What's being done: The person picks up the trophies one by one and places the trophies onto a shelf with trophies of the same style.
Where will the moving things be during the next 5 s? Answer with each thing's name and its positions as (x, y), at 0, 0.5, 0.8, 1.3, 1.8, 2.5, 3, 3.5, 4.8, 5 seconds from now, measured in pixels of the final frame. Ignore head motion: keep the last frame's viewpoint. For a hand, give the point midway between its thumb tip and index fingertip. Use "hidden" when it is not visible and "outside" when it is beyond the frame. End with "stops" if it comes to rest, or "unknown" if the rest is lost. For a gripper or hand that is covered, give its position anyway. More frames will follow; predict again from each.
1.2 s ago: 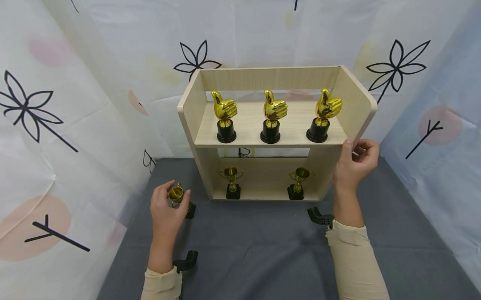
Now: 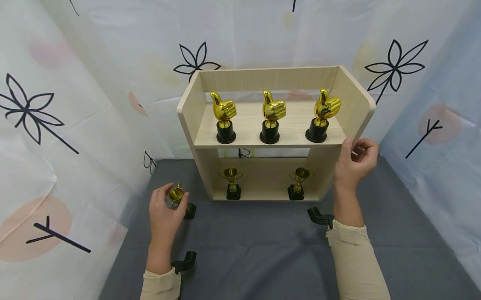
small gold cup trophy with black base: (179, 198) (179, 198) (179, 198) (179, 198) (180, 199) (187, 199) (189, 199) (190, 199) (195, 199) (196, 200)
left hand: (178, 191) (177, 193) (178, 194) (178, 194) (179, 195) (187, 196) (189, 196) (191, 195) (195, 196) (196, 196)

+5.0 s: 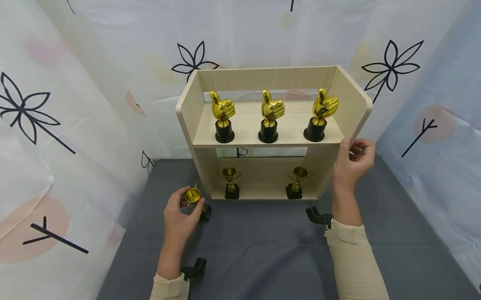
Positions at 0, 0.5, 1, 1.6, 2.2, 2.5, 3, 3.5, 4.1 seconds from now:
small gold cup trophy with black base: (195, 199) (198, 200) (203, 200) (210, 200) (218, 199) (221, 198) (225, 198) (228, 198) (233, 198)
left hand: (195, 196) (199, 197) (204, 196) (211, 196) (220, 195) (223, 195) (227, 195) (230, 194) (235, 195)

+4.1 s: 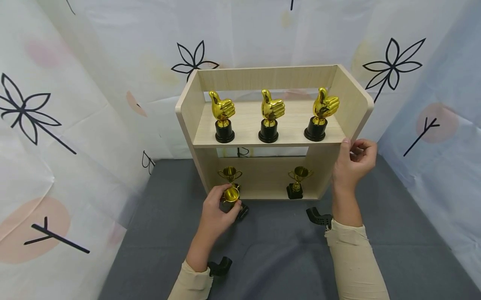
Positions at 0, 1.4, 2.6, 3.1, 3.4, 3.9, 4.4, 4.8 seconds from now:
small gold cup trophy with black base: (233, 198) (242, 196) (248, 192) (251, 190) (253, 190) (256, 189) stops
left hand: (235, 195) (244, 193) (250, 190) (253, 188) (256, 187) (259, 186) stops

